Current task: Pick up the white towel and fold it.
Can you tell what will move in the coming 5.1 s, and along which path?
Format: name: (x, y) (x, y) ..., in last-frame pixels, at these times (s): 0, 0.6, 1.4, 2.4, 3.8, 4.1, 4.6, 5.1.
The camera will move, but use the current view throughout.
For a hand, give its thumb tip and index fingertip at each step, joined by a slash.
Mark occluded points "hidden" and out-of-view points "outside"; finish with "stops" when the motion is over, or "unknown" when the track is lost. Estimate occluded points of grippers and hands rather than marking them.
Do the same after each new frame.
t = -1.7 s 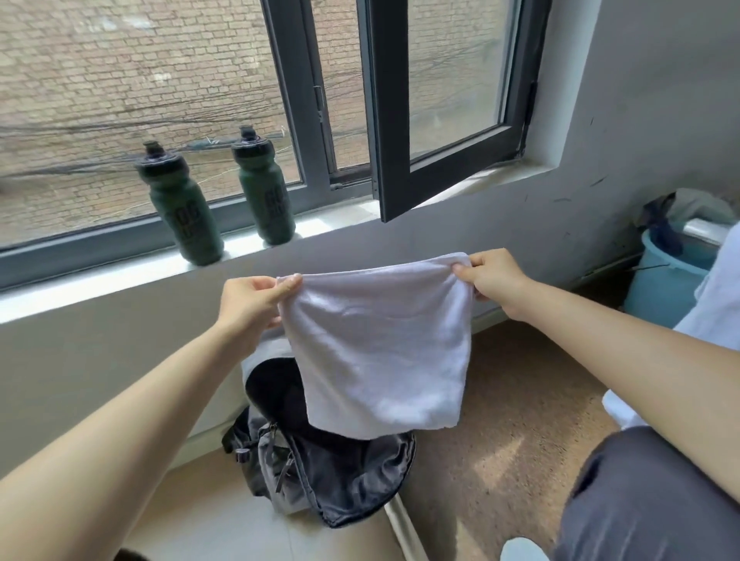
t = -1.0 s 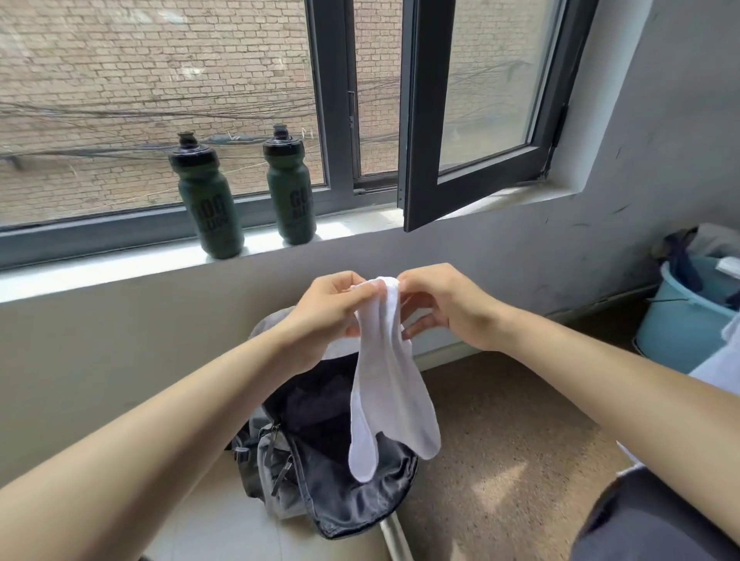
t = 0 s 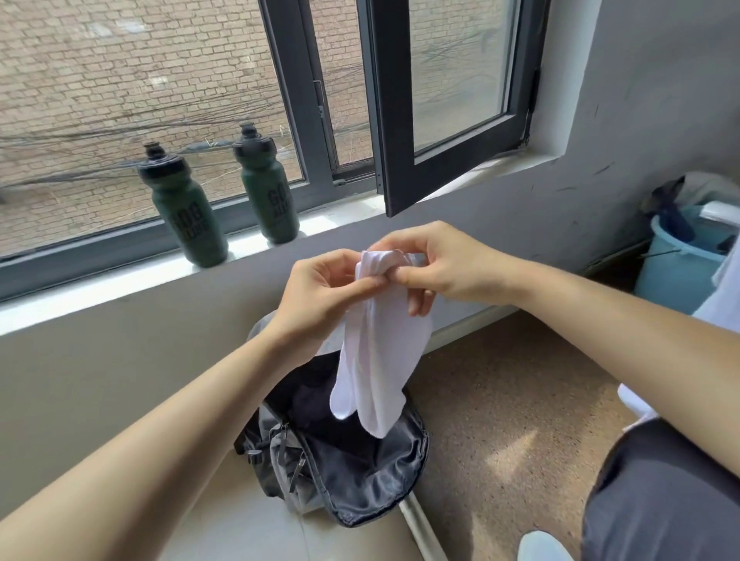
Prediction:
white towel: (382, 341) (389, 322) (409, 301) (383, 295) (384, 326) (385, 315) (387, 321) (394, 311)
left hand: (382, 280)/(380, 271) (357, 339)/(355, 341) (334, 338)/(337, 343) (285, 276)/(301, 302) (335, 300)/(339, 307) (375, 316)/(378, 310) (369, 328)/(345, 296) (366, 350)/(391, 310)
right hand: (391, 272)/(369, 254) (403, 246)/(393, 245) (464, 230)/(476, 243) (455, 227)/(464, 254) (387, 275)/(377, 289) (400, 265)/(382, 283) (390, 295)/(394, 300) (388, 267)/(371, 303)

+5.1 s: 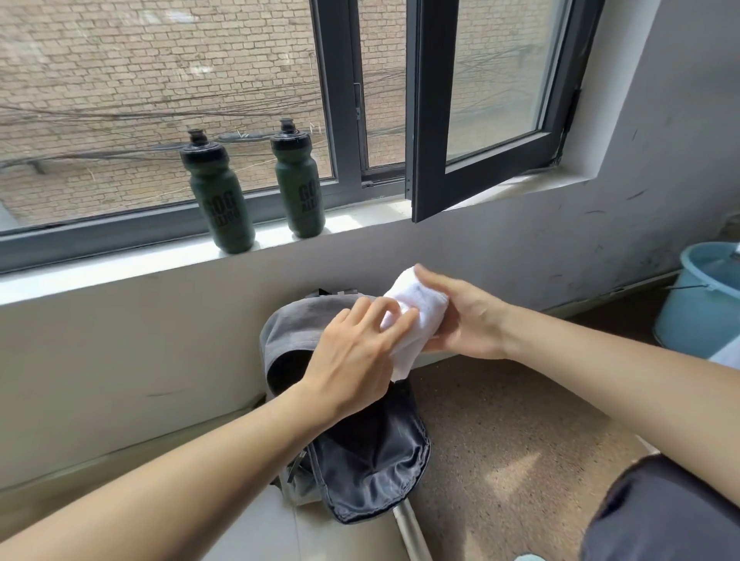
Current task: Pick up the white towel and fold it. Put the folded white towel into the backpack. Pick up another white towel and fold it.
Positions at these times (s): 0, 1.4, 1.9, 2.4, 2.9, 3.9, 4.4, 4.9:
white towel: (413, 315) (365, 368) (353, 396) (345, 382) (335, 380) stops
white towel: (730, 355) (730, 355) (730, 355) (730, 355) (730, 355) outside (696, 299) (505, 394)
left hand: (381, 350)/(410, 314) (333, 398)/(363, 379) (334, 423)/(339, 407) (337, 409)/(347, 388) (384, 393)/(395, 396) outside (589, 239)/(592, 254) (518, 305)/(518, 311)
right hand: (411, 271)/(390, 305) (367, 323)/(356, 292) (365, 306)/(360, 274) (350, 315)/(339, 282) (422, 357)/(403, 342) outside outside (544, 339)/(532, 287)

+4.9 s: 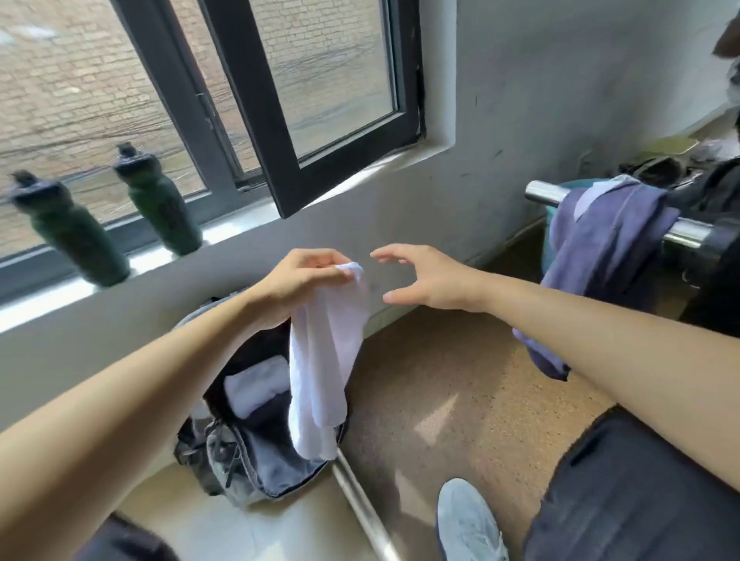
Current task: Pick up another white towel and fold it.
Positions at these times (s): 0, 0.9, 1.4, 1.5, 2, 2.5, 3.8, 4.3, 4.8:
white towel: (324, 353) (228, 382) (224, 392) (230, 398) (257, 369) (253, 364) (263, 352) (256, 357) (237, 374)
left hand: (353, 275)/(356, 280) (218, 340)/(209, 342) (198, 342)/(210, 342) (208, 348)/(206, 348) (186, 358)/(142, 368) (151, 359)/(135, 377) (241, 303)/(245, 299) (249, 315)/(241, 288) (240, 301)/(228, 284)
right hand: (381, 299)/(371, 257) (228, 350)/(232, 355) (238, 360)/(246, 350) (251, 367)/(263, 348) (281, 306)/(311, 300) (329, 291)/(344, 297) (251, 298)/(245, 296) (252, 290)/(247, 293) (252, 316)/(234, 316)

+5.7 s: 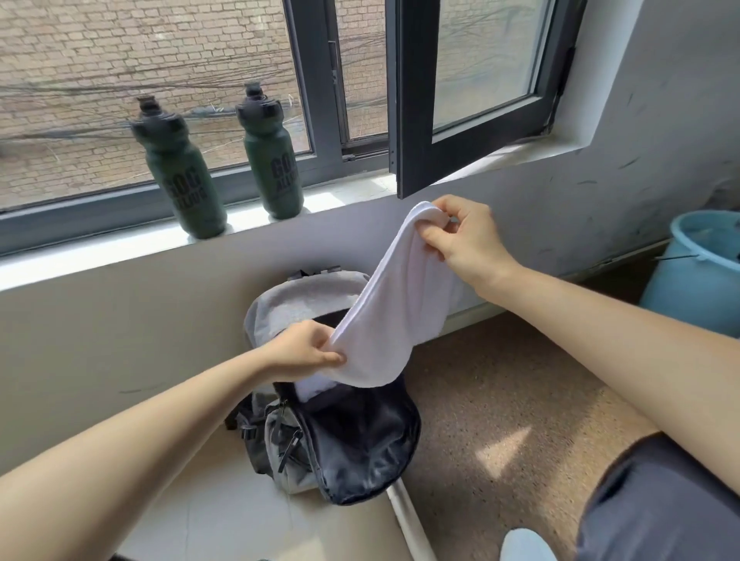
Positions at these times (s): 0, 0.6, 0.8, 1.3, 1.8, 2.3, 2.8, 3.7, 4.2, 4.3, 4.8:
white towel: (391, 303) (355, 330) (363, 321) (376, 366) (362, 352) (370, 352) (388, 318) (379, 305) (372, 290) (371, 293) (374, 318)
left hand: (342, 359)/(323, 361) (280, 263)/(270, 291) (285, 263)/(268, 294) (349, 273)/(348, 291) (359, 276)/(348, 290) (360, 282)/(368, 284) (383, 344)/(381, 317) (294, 291)/(278, 303) (264, 253)/(268, 284) (264, 252)/(270, 287) (358, 270)/(353, 284)
right hand: (421, 224)/(420, 226) (445, 247)/(456, 263) (444, 249)/(457, 267) (376, 264)/(386, 287) (367, 278)/(372, 288) (372, 289)/(354, 253) (384, 236)/(396, 235) (453, 253)/(462, 260) (453, 232)/(462, 245) (448, 234)/(458, 248) (370, 262)/(380, 276)

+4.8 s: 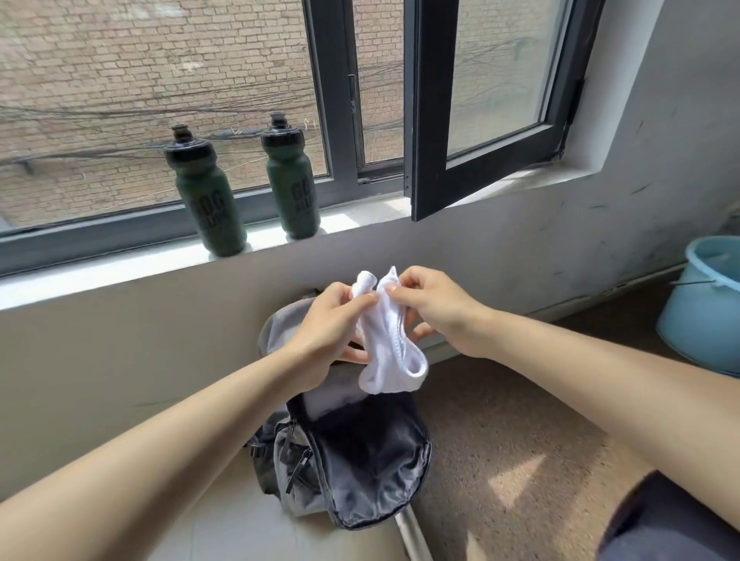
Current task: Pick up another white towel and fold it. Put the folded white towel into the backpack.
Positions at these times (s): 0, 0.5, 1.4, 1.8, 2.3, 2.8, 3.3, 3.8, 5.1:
white towel: (388, 338) (398, 341) (377, 330) (389, 339) (401, 335) (384, 303) (390, 325) (359, 369) (347, 379)
left hand: (374, 290)/(368, 303) (370, 287)/(395, 304) (369, 328)/(356, 319) (376, 330)/(369, 303) (382, 336)/(390, 288) (367, 295)/(356, 279) (351, 309)/(379, 308) (366, 381)/(379, 347) (350, 410)/(346, 393)
right hand: (385, 283)/(395, 297) (394, 315)/(395, 302) (391, 303)/(399, 287) (399, 307)/(395, 318) (399, 287)/(390, 301) (404, 281)/(392, 293) (411, 284)/(399, 289) (371, 324)/(360, 329) (335, 288)/(332, 288)

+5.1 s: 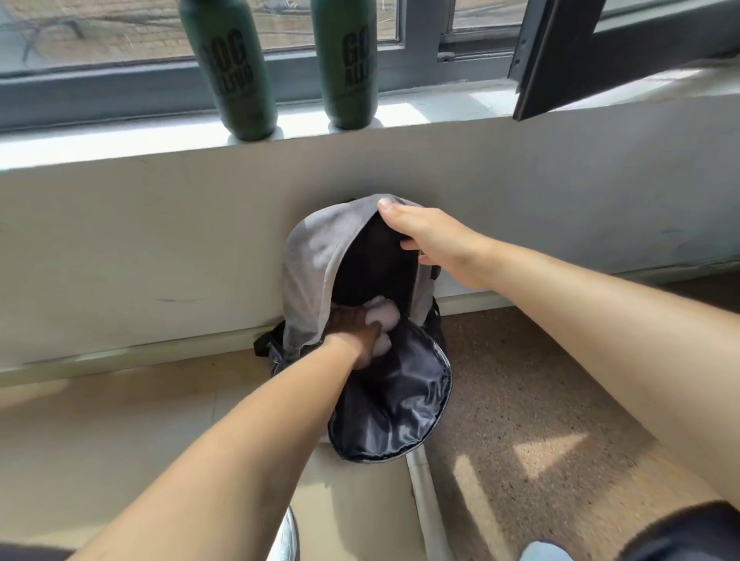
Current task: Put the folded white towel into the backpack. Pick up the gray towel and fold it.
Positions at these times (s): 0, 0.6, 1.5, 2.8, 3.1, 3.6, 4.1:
white towel: (379, 315) (385, 331) (385, 331) (385, 331) (385, 331) hidden hidden
gray and purple towel bundle: hidden hidden outside outside (638, 468) (416, 322) (360, 276)
left hand: (376, 348)/(375, 328) (423, 362)/(435, 366) outside outside/(725, 412) (567, 267)/(577, 291) (325, 227)/(309, 231) (241, 198)/(257, 194)
right hand: (383, 203)/(378, 203) (493, 324)/(491, 325) outside outside (706, 382)/(697, 390) (497, 220)/(466, 220) (411, 197)/(399, 172)

